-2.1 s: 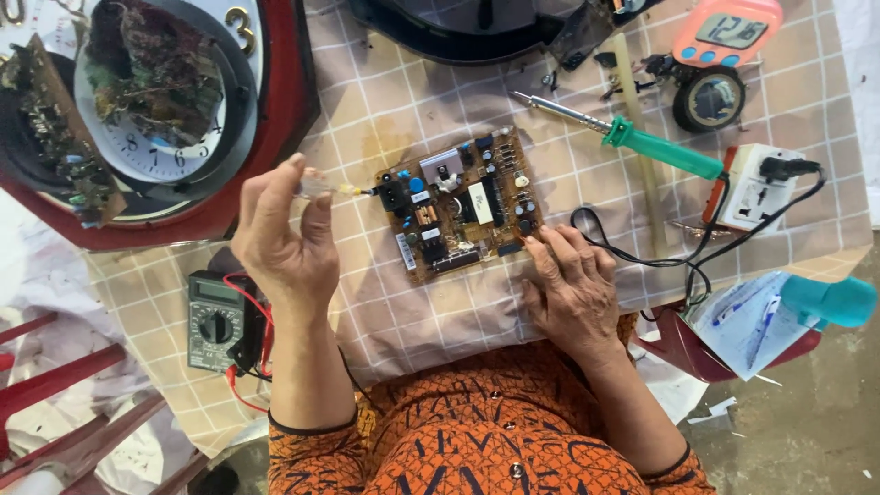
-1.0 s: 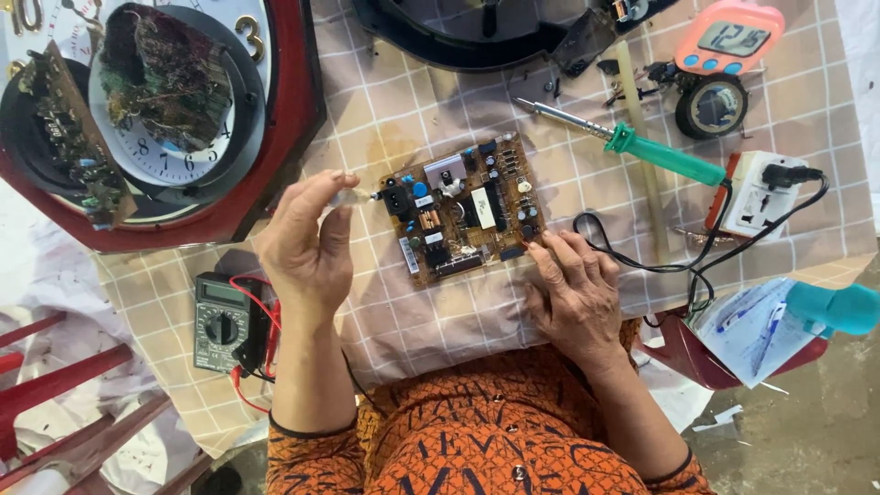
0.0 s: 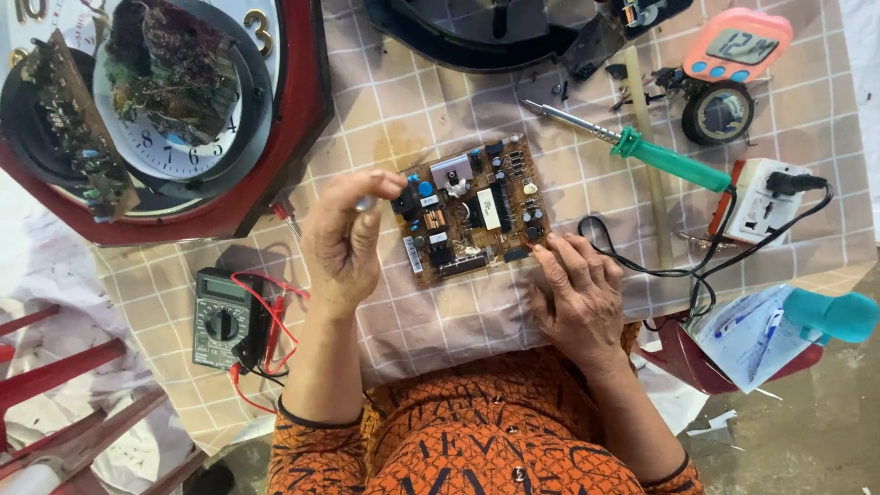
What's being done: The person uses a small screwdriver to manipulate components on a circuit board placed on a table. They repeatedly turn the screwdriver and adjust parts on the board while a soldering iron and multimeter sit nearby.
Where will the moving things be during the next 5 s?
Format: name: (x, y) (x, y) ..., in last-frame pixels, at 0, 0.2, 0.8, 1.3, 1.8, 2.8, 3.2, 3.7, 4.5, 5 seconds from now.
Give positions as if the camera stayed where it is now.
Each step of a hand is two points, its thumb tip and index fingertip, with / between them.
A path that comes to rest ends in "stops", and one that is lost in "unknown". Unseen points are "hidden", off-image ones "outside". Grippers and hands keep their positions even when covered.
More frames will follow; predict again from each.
small screwdriver with clear handle and yellow shaft: (369, 202) (369, 204) (369, 209) (371, 210) (391, 206) (430, 199) (449, 194) (456, 204) (467, 208) (447, 214)
left hand: (374, 210)/(391, 178) (332, 214)/(364, 193) (330, 202)/(332, 208) (366, 209)/(352, 194) (318, 189)/(350, 193) (394, 209)/(408, 187) (428, 209)/(430, 189) (457, 216)/(448, 197) (464, 240)/(472, 229) (427, 244)/(438, 236)

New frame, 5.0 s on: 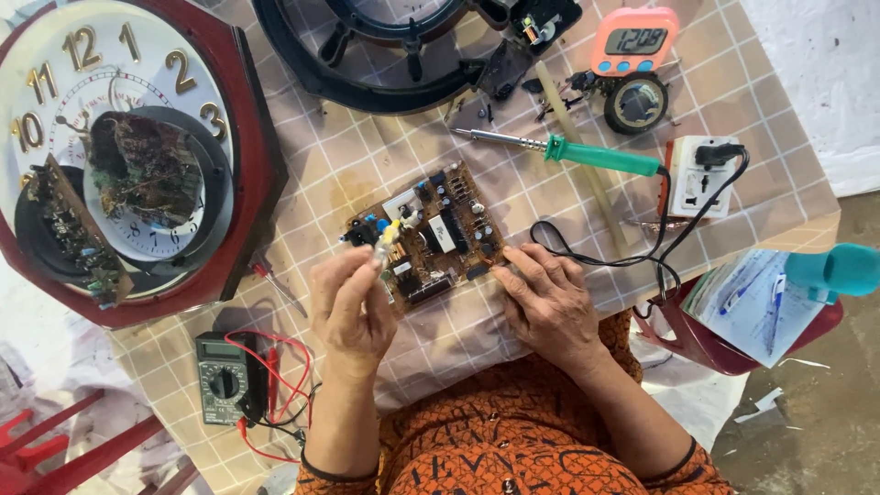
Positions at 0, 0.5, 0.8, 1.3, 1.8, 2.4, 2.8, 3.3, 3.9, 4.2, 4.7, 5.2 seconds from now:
small screwdriver with clear handle and yellow shaft: (386, 242) (394, 239) (395, 243) (385, 242) (385, 244) (385, 239) (382, 235) (372, 229) (436, 211) (443, 208) (487, 206) (451, 203)
left hand: (373, 272)/(382, 264) (398, 282)/(389, 268) (384, 275)/(382, 264) (397, 265)/(390, 252) (390, 268)/(389, 263) (380, 266)/(381, 256) (369, 260)/(369, 248) (372, 255)/(349, 236) (428, 218)/(420, 203) (437, 213)/(435, 198) (485, 208)/(501, 201) (454, 204)/(463, 191)

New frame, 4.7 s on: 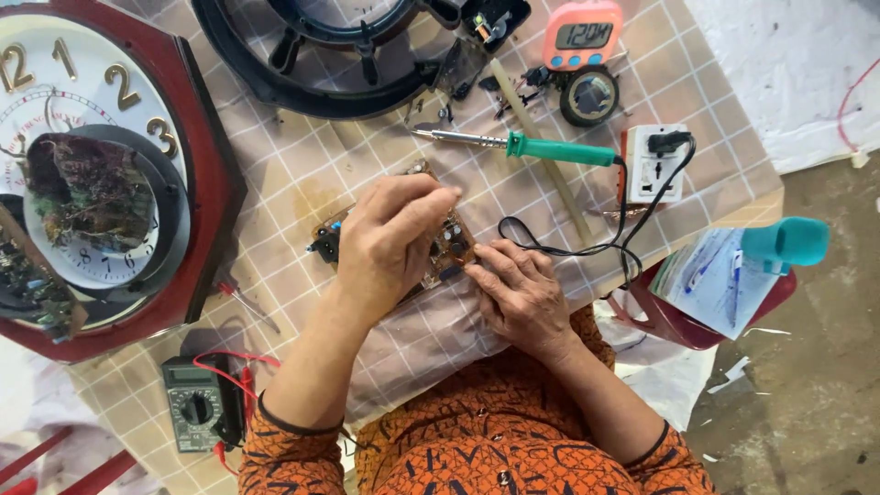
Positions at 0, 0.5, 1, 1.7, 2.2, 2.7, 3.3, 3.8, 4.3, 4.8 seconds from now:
small screwdriver with clear handle and yellow shaft: (447, 203) (411, 203) hidden hidden hidden hidden (404, 228) (404, 216) (405, 203) (412, 210)
left hand: (445, 206)/(461, 198) (413, 204)/(421, 190) (427, 210)/(446, 195) (422, 215)/(441, 196) (423, 211)/(443, 196) (419, 206)/(435, 193) (437, 214)/(434, 194) (419, 203)/(429, 194) (413, 197)/(422, 177) (415, 199)/(429, 194)

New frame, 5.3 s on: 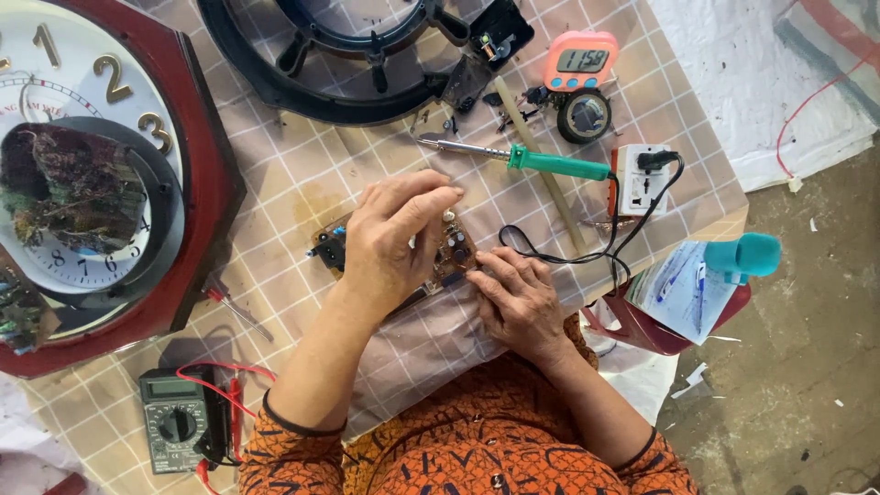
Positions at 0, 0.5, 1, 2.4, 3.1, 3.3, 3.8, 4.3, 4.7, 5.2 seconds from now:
small screwdriver with clear handle and yellow shaft: (441, 218) (447, 224) (468, 215) (306, 307) (348, 250) (353, 246) (365, 244) (361, 244) (381, 248) (382, 252)
left hand: (443, 204)/(464, 196) (479, 233)/(466, 198) (480, 223)/(470, 202) (299, 325)/(267, 316) (342, 274)/(326, 273) (349, 270)/(338, 268) (363, 268)/(355, 265) (360, 268)/(350, 262) (391, 271)/(391, 269) (414, 263)/(401, 230)

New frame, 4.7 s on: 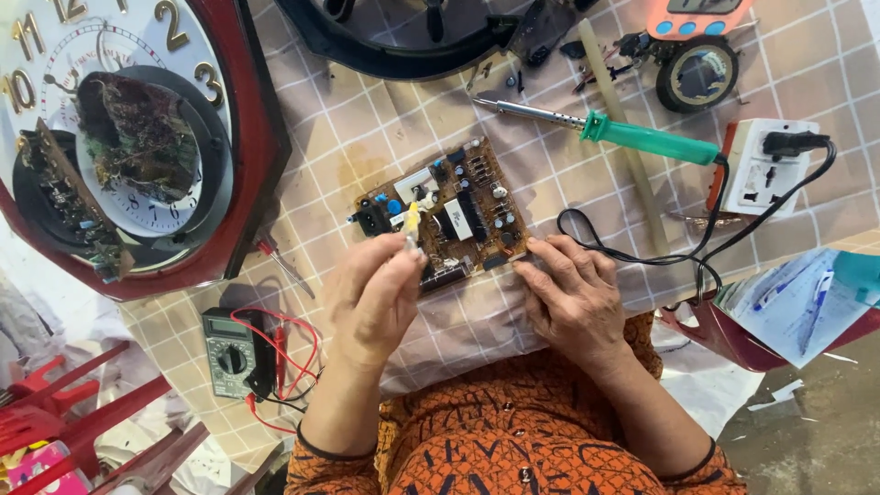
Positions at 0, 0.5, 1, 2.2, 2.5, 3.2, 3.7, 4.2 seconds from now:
small screwdriver with clear handle and yellow shaft: (413, 231) (406, 241) (401, 230) (345, 253) (372, 219) (424, 173) (387, 219) (384, 229)
left hand: (421, 257)/(421, 255) (439, 258)/(431, 217) (436, 241)/(407, 215) (333, 272)/(384, 237) (390, 226)/(386, 201) (368, 206)/(372, 187) (408, 237)/(391, 211) (409, 252)/(390, 214)
right hand: (528, 280)/(515, 266) (528, 280)/(514, 264) (527, 280)/(514, 267) (624, 348)/(633, 313) (540, 345)/(527, 331) (429, 182)/(411, 173) (400, 228)/(394, 194) (388, 243)/(386, 194)

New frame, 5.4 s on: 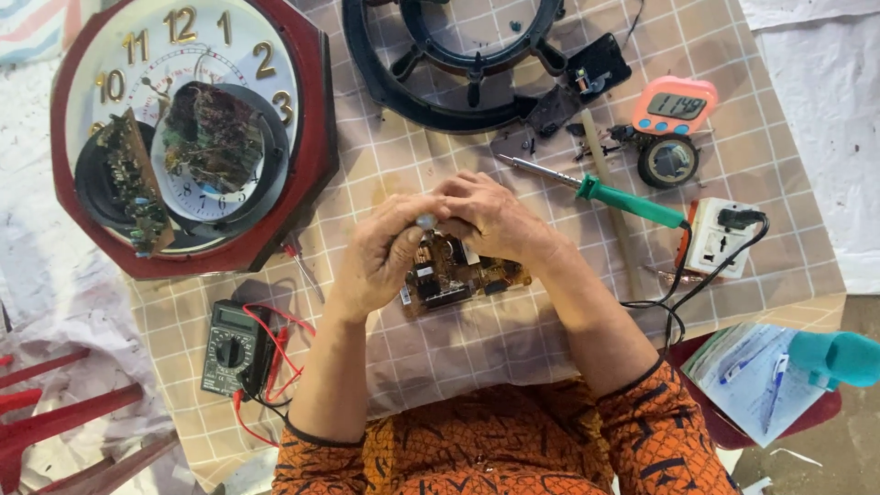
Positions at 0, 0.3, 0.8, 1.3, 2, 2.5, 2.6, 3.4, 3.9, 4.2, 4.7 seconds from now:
small screwdriver with clear handle and yellow shaft: (426, 223) (426, 225) (420, 228) (416, 223) (421, 222) (395, 227) (354, 239) (335, 244) (334, 240) (336, 239) (343, 233)
left hand: (426, 224)/(451, 205) (448, 238)/(425, 219) (441, 237)/(422, 219) (419, 227)/(418, 207) (431, 228)/(416, 215) (390, 231)/(396, 210) (336, 241)/(336, 226) (329, 252)/(323, 232) (326, 251)/(317, 225) (332, 249)/(323, 223) (357, 235)/(338, 225)
right hand: (429, 224)/(433, 220) (433, 229)/(432, 224) (483, 189)/(465, 175) (474, 220)/(466, 191) (483, 218)/(479, 192) stops

